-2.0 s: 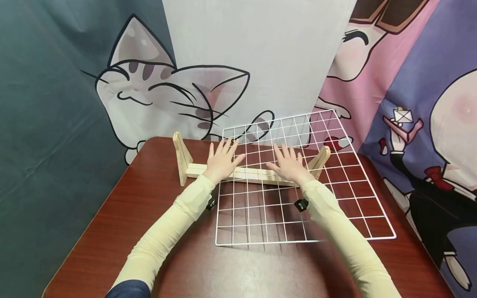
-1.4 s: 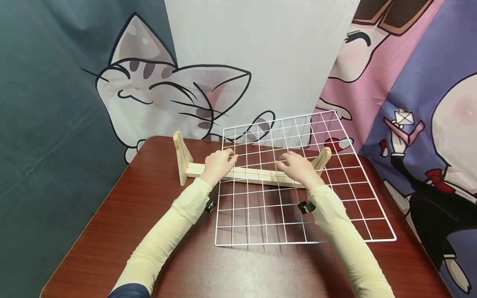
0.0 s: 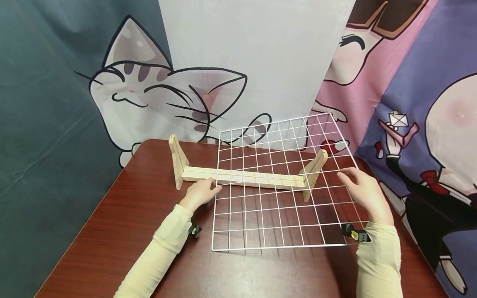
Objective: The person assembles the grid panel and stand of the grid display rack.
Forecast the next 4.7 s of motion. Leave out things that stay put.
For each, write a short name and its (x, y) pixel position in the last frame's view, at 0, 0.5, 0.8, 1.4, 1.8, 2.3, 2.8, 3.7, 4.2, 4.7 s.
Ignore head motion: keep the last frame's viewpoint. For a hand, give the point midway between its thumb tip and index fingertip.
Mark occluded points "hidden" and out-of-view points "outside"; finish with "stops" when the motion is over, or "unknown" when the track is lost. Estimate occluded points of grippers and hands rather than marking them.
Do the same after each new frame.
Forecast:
white wire grid panel: (281, 171) (281, 171) (281, 171) (281, 171) (281, 171) (281, 171) (281, 172) (282, 166) (287, 157) (292, 155)
left hand: (217, 189) (218, 196) (218, 200) (217, 209) (217, 210) (217, 212) (213, 215) (213, 210) (217, 200) (218, 197)
right hand: (341, 172) (360, 182) (364, 190) (368, 197) (369, 201) (370, 202) (376, 205) (377, 203) (382, 201) (388, 203)

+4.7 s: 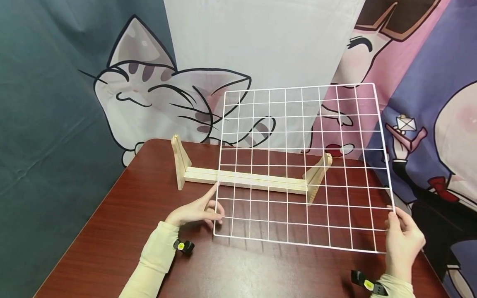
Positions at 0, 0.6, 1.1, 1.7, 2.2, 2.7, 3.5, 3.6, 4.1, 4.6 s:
white wire grid panel: (295, 157) (298, 155) (298, 154) (295, 151) (293, 144) (291, 140) (285, 133) (284, 130) (280, 118) (279, 106)
left hand: (220, 198) (219, 188) (216, 184) (208, 182) (202, 175) (198, 175) (194, 174) (192, 173) (187, 162) (185, 151)
right hand: (394, 210) (391, 213) (386, 213) (369, 209) (365, 206) (362, 203) (360, 193) (359, 191) (355, 181) (357, 173)

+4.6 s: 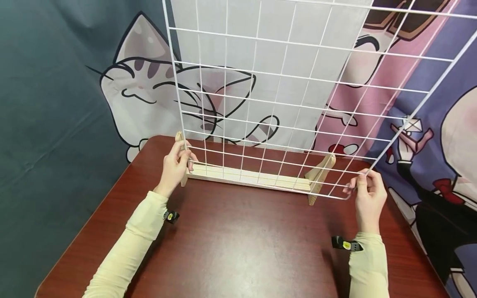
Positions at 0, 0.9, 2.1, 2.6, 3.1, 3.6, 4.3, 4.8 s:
white wire grid panel: (283, 105) (283, 89) (275, 74) (271, 72) (270, 73) (270, 73) (279, 77) (283, 82)
wooden rack stand: (250, 178) (250, 178) (250, 178) (250, 178) (250, 178) (250, 178) (253, 184) (256, 186)
left hand: (189, 149) (186, 126) (177, 110) (175, 111) (176, 114) (178, 115) (184, 120) (186, 123)
right hand: (361, 174) (360, 157) (347, 140) (342, 135) (339, 134) (339, 138) (349, 143) (353, 147)

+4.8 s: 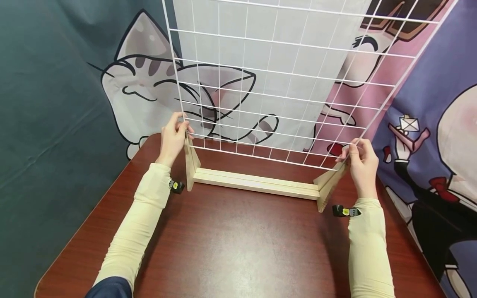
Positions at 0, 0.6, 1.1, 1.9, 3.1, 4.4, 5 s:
white wire grid panel: (282, 80) (282, 82) (281, 84) (284, 86) (280, 90) (278, 91) (276, 94)
left hand: (187, 120) (187, 122) (187, 124) (188, 126) (189, 129) stops

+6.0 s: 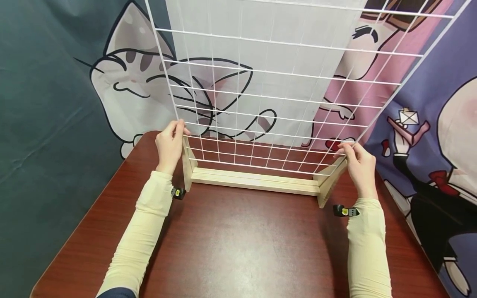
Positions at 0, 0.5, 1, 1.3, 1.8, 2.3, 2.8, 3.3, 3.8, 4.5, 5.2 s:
white wire grid panel: (277, 95) (276, 101) (276, 103) (276, 105) (274, 105) (274, 104) (273, 107) (271, 111) (271, 114) (271, 117) (270, 119)

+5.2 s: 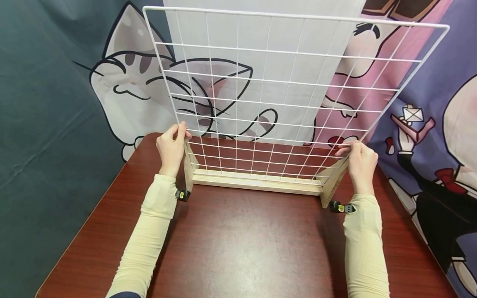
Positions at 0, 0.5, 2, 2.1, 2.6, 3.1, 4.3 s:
left hand: (184, 127) (184, 127) (186, 123) (186, 123) (188, 124) (190, 121) (187, 116)

